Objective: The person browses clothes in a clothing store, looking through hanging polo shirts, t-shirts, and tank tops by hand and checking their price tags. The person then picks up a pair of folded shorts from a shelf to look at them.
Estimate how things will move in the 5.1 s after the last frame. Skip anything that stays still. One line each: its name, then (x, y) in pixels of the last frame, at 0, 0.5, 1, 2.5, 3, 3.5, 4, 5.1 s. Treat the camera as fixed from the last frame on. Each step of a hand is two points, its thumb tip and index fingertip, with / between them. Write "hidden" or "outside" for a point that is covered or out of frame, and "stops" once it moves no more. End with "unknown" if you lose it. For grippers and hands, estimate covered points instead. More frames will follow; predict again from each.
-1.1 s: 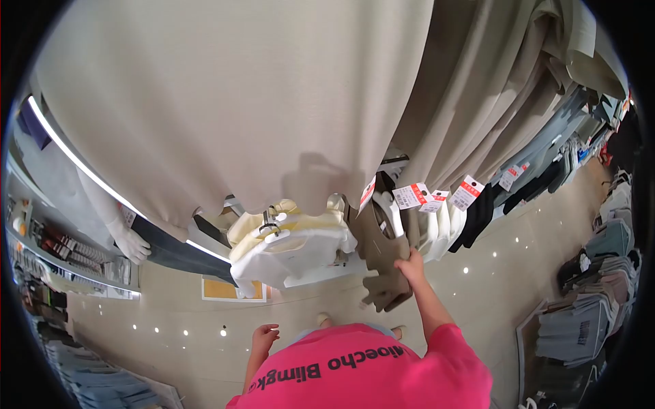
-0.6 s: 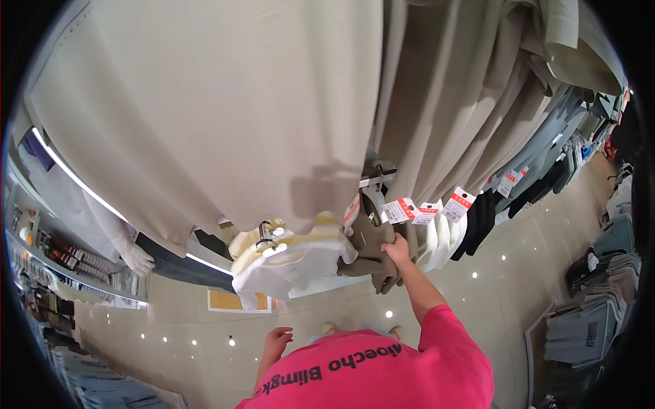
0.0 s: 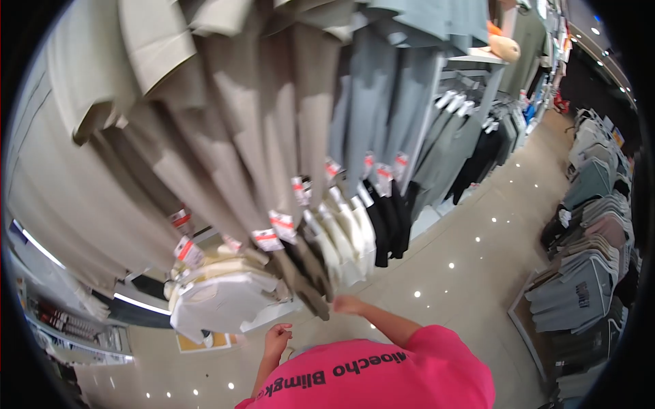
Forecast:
left hand: (291, 333)/(291, 327) (387, 253)/(390, 247) (450, 152)/(445, 135) (503, 119)/(500, 110) (504, 117)/(500, 110) (527, 134)/(522, 125) (528, 131)/(522, 129) (541, 118)/(538, 118)
right hand: (335, 311)/(333, 305) (414, 320)/(413, 316) (450, 281)/(451, 285) (517, 197)/(516, 200) (530, 182)/(529, 186) (536, 193)/(535, 196) (543, 167)/(542, 170) (546, 157)/(545, 159)

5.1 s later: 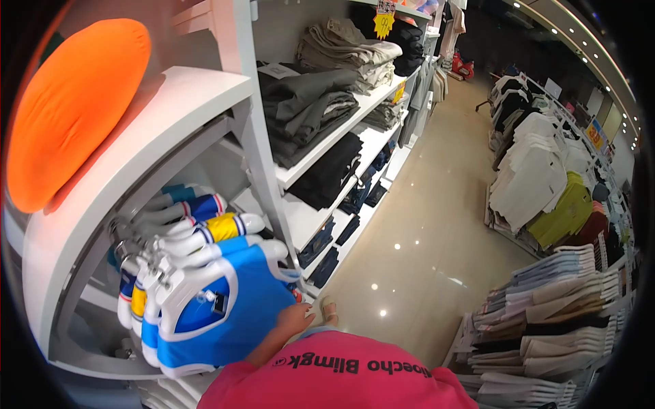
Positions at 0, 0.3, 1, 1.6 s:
folded black shorts: (327, 172) (327, 172) (339, 164) (339, 162)
left hand: (315, 316)/(308, 307) (345, 246)/(344, 242) (349, 182)/(338, 170) (351, 181)/(339, 162)
right hand: (375, 358)/(377, 355) (388, 282)/(386, 279) (358, 148)/(358, 148) (351, 138)/(353, 142)

